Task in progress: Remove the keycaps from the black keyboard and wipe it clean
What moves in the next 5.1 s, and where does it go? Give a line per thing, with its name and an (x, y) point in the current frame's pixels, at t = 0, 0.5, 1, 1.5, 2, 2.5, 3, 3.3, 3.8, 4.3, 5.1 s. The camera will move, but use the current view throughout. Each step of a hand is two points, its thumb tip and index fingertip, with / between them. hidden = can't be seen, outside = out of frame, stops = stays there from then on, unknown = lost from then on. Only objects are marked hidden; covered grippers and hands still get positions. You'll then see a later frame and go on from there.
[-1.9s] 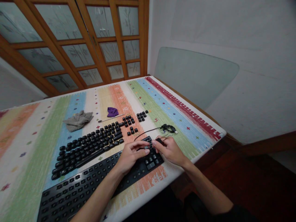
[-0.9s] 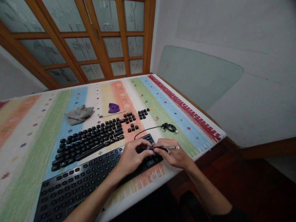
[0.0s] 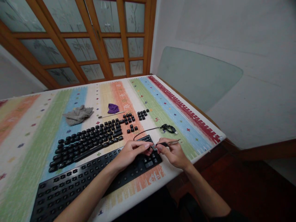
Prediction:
wire keycap puller with black handle: (164, 144) (164, 143) (165, 144) (171, 144) (172, 143) (173, 143) (174, 144) (174, 144) (174, 144) (174, 145) (160, 151)
black keycap: (153, 147) (151, 148) hidden hidden hidden (147, 119) stops
left hand: (151, 146)/(154, 145) (153, 145)/(156, 148) (147, 130)/(148, 129) (153, 125)/(154, 129) (152, 127)/(153, 128) (149, 121)/(150, 120) (147, 118)/(148, 119) (147, 118)/(148, 117) (147, 118)/(148, 118) (147, 117)/(147, 116) (140, 168)/(143, 161)
right hand: (158, 146)/(159, 154) (158, 144)/(158, 152) (159, 144)/(161, 152) (165, 144)/(167, 153) (167, 144)/(169, 152) (168, 144)/(170, 153) (168, 144)/(171, 153) (169, 144)/(171, 154) (168, 144)/(171, 153) (168, 145)/(167, 152) (152, 153)/(154, 154)

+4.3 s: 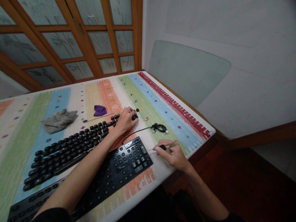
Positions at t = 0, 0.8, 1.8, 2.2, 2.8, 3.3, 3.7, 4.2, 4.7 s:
wire keycap puller with black handle: (163, 147) (149, 154) (138, 160) (144, 157) (145, 156) (146, 158) (146, 160) (147, 156) (145, 153)
black keycap: hidden hidden hidden hidden hidden hidden (133, 167) (134, 167) (131, 160)
left hand: (136, 118)/(137, 116) (128, 175)/(131, 167) (132, 176)/(133, 168) (133, 176)/(132, 171) (134, 174)/(133, 164) (131, 169)/(131, 167) (132, 170)/(129, 160) (131, 176)/(136, 163) (131, 166)/(133, 161)
right hand: (156, 148)/(156, 155) (141, 157)/(144, 158) (133, 162)/(134, 165) (137, 157)/(139, 159) (137, 156)/(141, 157) (138, 159)/(140, 159) (138, 160)/(139, 161) (138, 159)/(143, 156) (138, 155)/(139, 155)

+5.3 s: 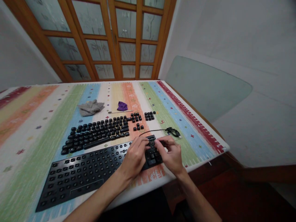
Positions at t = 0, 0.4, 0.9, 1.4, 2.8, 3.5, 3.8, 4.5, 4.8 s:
wire keycap puller with black handle: (164, 145) (165, 146) (169, 142) (176, 144) (175, 145) (175, 146) (174, 146) (165, 151) (158, 156)
black keycap: (148, 145) (149, 144) (143, 124) (147, 121) stops
left hand: (146, 145)/(152, 145) (147, 145)/(152, 142) (143, 126)/(145, 126) (147, 123)/(148, 124) (147, 122)/(148, 124) (146, 123)/(147, 124) (145, 121)/(145, 123) (145, 166)/(147, 158) (146, 166)/(147, 157)
right hand: (157, 141)/(156, 142) (158, 141)/(158, 141) (163, 139)/(163, 140) (171, 142)/(171, 143) (169, 143)/(169, 144) (169, 144)/(168, 145) (167, 145)/(167, 147) (159, 150)/(159, 152) (153, 153)/(152, 156)

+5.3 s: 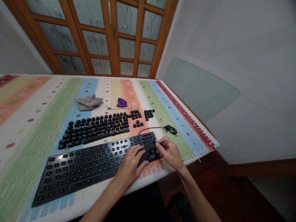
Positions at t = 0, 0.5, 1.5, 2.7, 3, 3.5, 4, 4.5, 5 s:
wire keycap puller with black handle: (162, 145) (166, 143) (170, 142) (171, 147) (172, 152) (175, 149) (173, 147) (173, 147) (178, 148)
black keycap: hidden (155, 151) (158, 145) (158, 147) (158, 148) (160, 150) (159, 148) (149, 131) (150, 118)
left hand: (146, 161)/(146, 152) (150, 154)/(149, 146) (154, 148)/(157, 146) (157, 148)/(158, 146) (156, 148)/(159, 147) (158, 150)/(164, 150) (160, 150)/(162, 145) (150, 134)/(152, 129) (151, 120)/(152, 119)
right hand: (156, 143)/(158, 146) (159, 142)/(161, 145) (164, 140)/(165, 142) (163, 147)/(163, 147) (162, 151)/(161, 152) (168, 150)/(168, 149) (165, 148)/(165, 146) (166, 147)/(165, 146) (171, 146)/(171, 147)

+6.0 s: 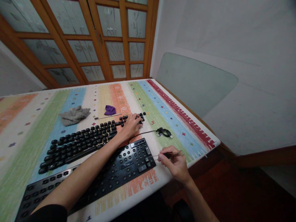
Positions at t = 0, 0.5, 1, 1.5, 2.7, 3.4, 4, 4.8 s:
wire keycap puller with black handle: (168, 155) (163, 158) (154, 158) (157, 151) (162, 156) (163, 157) (162, 161) (159, 162)
black keycap: hidden hidden hidden (148, 160) (146, 161) (146, 163) (142, 160) (142, 158)
left hand: (141, 125)/(143, 123) (139, 151)/(141, 149) (140, 172)/(143, 163) (141, 172)/(143, 164) (147, 166)/(150, 159) (147, 168)/(148, 160) (142, 163)/(141, 154) (139, 170)/(144, 152)
right hand: (160, 155)/(160, 156) (156, 156)/(156, 160) (147, 157)/(147, 160) (150, 149)/(153, 152) (153, 157)/(154, 157) (154, 157)/(155, 158) (154, 160)/(155, 159) (150, 163)/(149, 162)

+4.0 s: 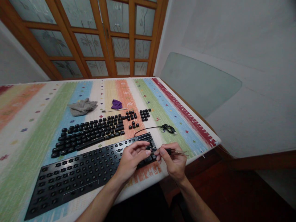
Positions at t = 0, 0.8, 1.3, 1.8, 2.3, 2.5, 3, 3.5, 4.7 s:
wire keycap puller with black handle: (170, 152) (166, 153) (174, 149) (177, 149) (175, 148) (175, 148) (174, 148) (173, 149) (170, 152)
black keycap: (151, 150) (151, 148) (144, 127) (148, 118) (150, 117) (149, 118) stops
left hand: (150, 153)/(148, 145) (149, 158)/(151, 144) (146, 129)/(145, 128) (148, 121)/(151, 120) (150, 119)/(153, 118) (150, 120)/(152, 121) (149, 120)/(150, 122) (149, 119)/(150, 121) (145, 164)/(147, 159)
right hand: (162, 150)/(163, 149) (157, 153)/(157, 152) (165, 148)/(166, 148) (169, 148)/(169, 148) (169, 147)/(168, 148) (168, 147)/(167, 148) (166, 147)/(166, 148) (165, 148)/(165, 149) (163, 151)/(163, 154)

